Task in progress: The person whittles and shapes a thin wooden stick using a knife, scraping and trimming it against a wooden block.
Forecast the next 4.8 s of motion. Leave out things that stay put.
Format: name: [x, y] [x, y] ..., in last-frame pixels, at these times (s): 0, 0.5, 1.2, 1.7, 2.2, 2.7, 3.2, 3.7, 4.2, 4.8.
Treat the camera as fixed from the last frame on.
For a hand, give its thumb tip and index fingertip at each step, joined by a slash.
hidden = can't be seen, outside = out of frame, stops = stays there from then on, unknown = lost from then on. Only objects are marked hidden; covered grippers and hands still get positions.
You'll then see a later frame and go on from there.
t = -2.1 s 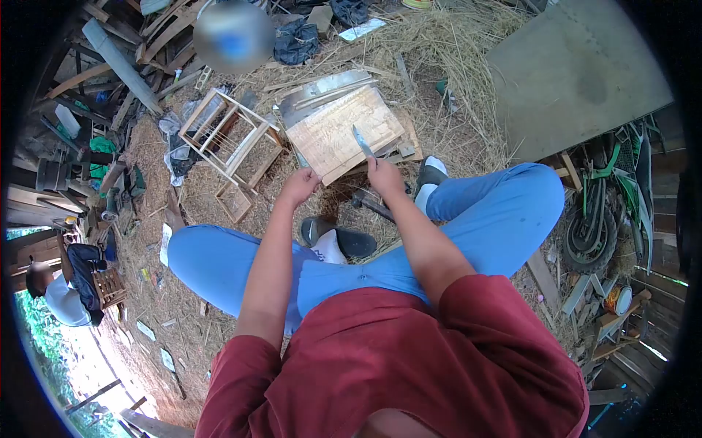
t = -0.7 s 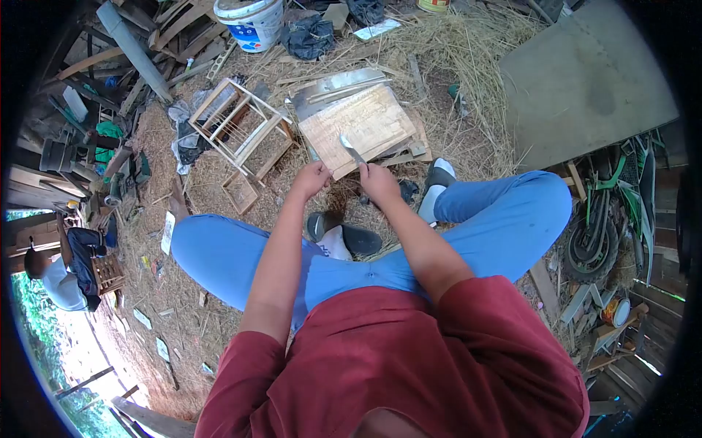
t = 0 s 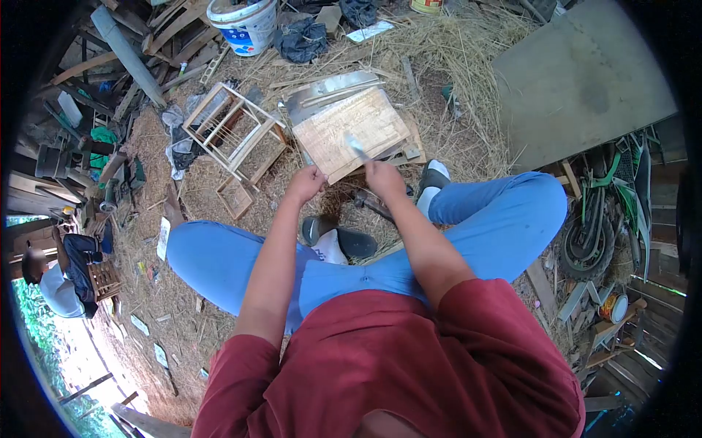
knife with black handle: [361, 153] [375, 148] [357, 157] [376, 146] [354, 158] [369, 150] [361, 155] [358, 157] [373, 153] [380, 146]

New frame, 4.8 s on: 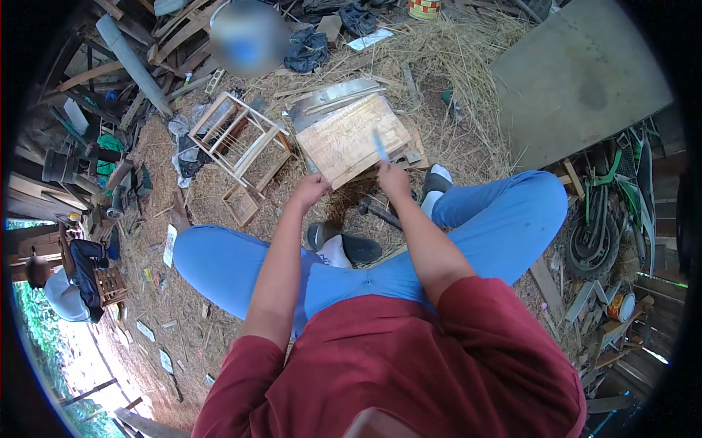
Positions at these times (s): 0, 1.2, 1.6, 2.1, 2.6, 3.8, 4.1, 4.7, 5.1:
knife with black handle: [382, 151] [357, 166] [361, 159] [355, 165] [359, 161] [367, 160] [376, 155] [382, 151] [388, 145]
right hand: [373, 163]/[375, 172] [363, 174]/[369, 182] [368, 166]/[372, 177] [363, 174]/[368, 185] [365, 167]/[370, 177] [372, 169]/[375, 180] [375, 165]/[377, 177] [379, 160]/[380, 170] [389, 156]/[390, 167]

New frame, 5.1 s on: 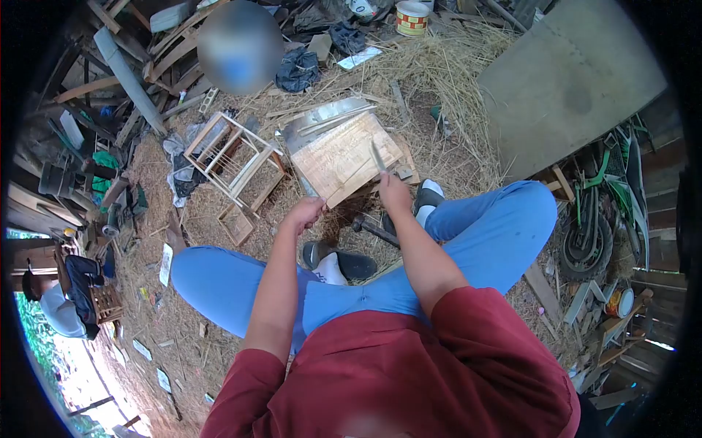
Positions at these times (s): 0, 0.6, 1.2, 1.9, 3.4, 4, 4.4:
knife with black handle: [380, 162] [345, 183] [359, 177] [362, 180] [359, 179] [369, 174] [393, 144]
left hand: [325, 199]/[324, 210] [321, 196]/[319, 203] [322, 194]/[319, 205] [321, 196]/[319, 205] [321, 197]/[319, 201] [321, 197]/[319, 200] [321, 187]/[321, 189]
right hand: [381, 174]/[382, 184] [354, 194]/[364, 196] [365, 187]/[375, 193] [369, 189]/[377, 195] [367, 187]/[377, 194] [375, 183]/[383, 190] [391, 154]/[385, 170]

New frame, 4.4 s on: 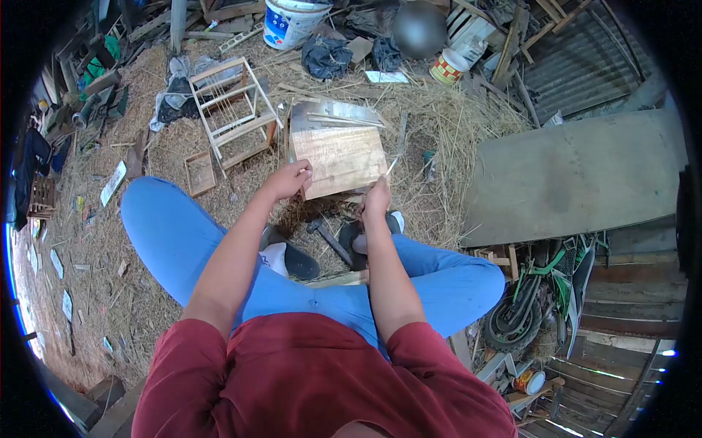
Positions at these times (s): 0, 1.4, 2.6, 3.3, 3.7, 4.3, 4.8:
knife with black handle: [391, 168] [377, 157] [369, 160] [373, 164] [327, 185] stops
thin wooden stick: [340, 168] [334, 134] [315, 145] [343, 161] [338, 180] [341, 175] [338, 187]
left hand: [312, 175]/[309, 177] [337, 142]/[341, 142] [275, 108]/[274, 103] [312, 149]/[309, 147] [302, 181]/[298, 181] [309, 184]/[301, 194] [309, 193]/[298, 199]
right hand: [385, 175]/[372, 187] [357, 167]/[354, 177] [351, 172]/[351, 183] [363, 175]/[362, 180] [332, 195]/[338, 204] [334, 199]/[339, 212] [331, 199]/[337, 210]

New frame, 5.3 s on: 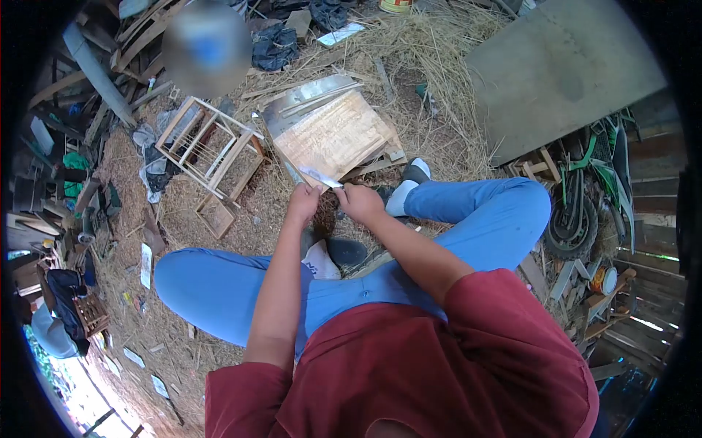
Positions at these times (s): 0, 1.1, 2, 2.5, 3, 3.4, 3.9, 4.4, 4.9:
knife with black handle: [329, 182] [340, 172] [337, 174] [345, 175] [362, 162] [334, 177] [348, 164] [340, 179] [329, 182]
right hand: [346, 180]/[354, 189] [346, 185]/[356, 193] [345, 180]/[353, 192] [360, 178]/[366, 189] [375, 166]/[379, 180] [342, 184]/[353, 194] [353, 173]/[361, 188] [354, 179]/[363, 191] [339, 188]/[351, 196]

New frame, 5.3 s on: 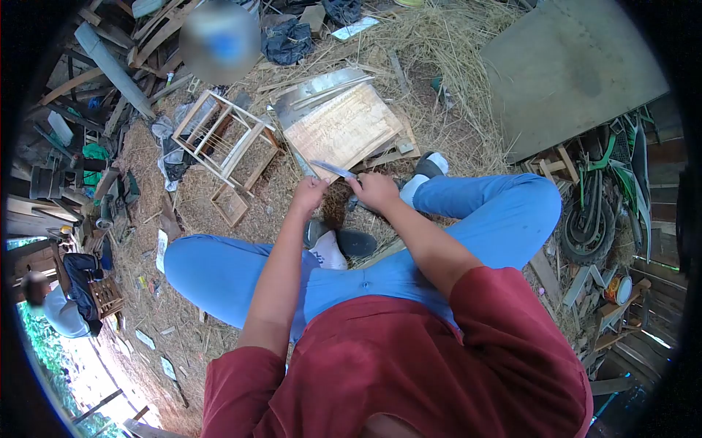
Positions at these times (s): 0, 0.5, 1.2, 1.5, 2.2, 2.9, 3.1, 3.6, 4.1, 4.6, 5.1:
knife with black handle: [341, 173] [348, 168] [355, 160] [358, 156] [386, 139] [332, 172] [340, 163] [345, 161] [340, 167] [367, 147] [385, 138]
right hand: [350, 180]/[364, 184] [350, 179]/[364, 187] [356, 173]/[367, 183] [363, 163]/[372, 177] [389, 151]/[392, 168] [339, 180]/[356, 186] [345, 172]/[358, 183] [347, 170]/[361, 180] [349, 168]/[362, 179] [371, 156]/[382, 170] [384, 148]/[389, 156]

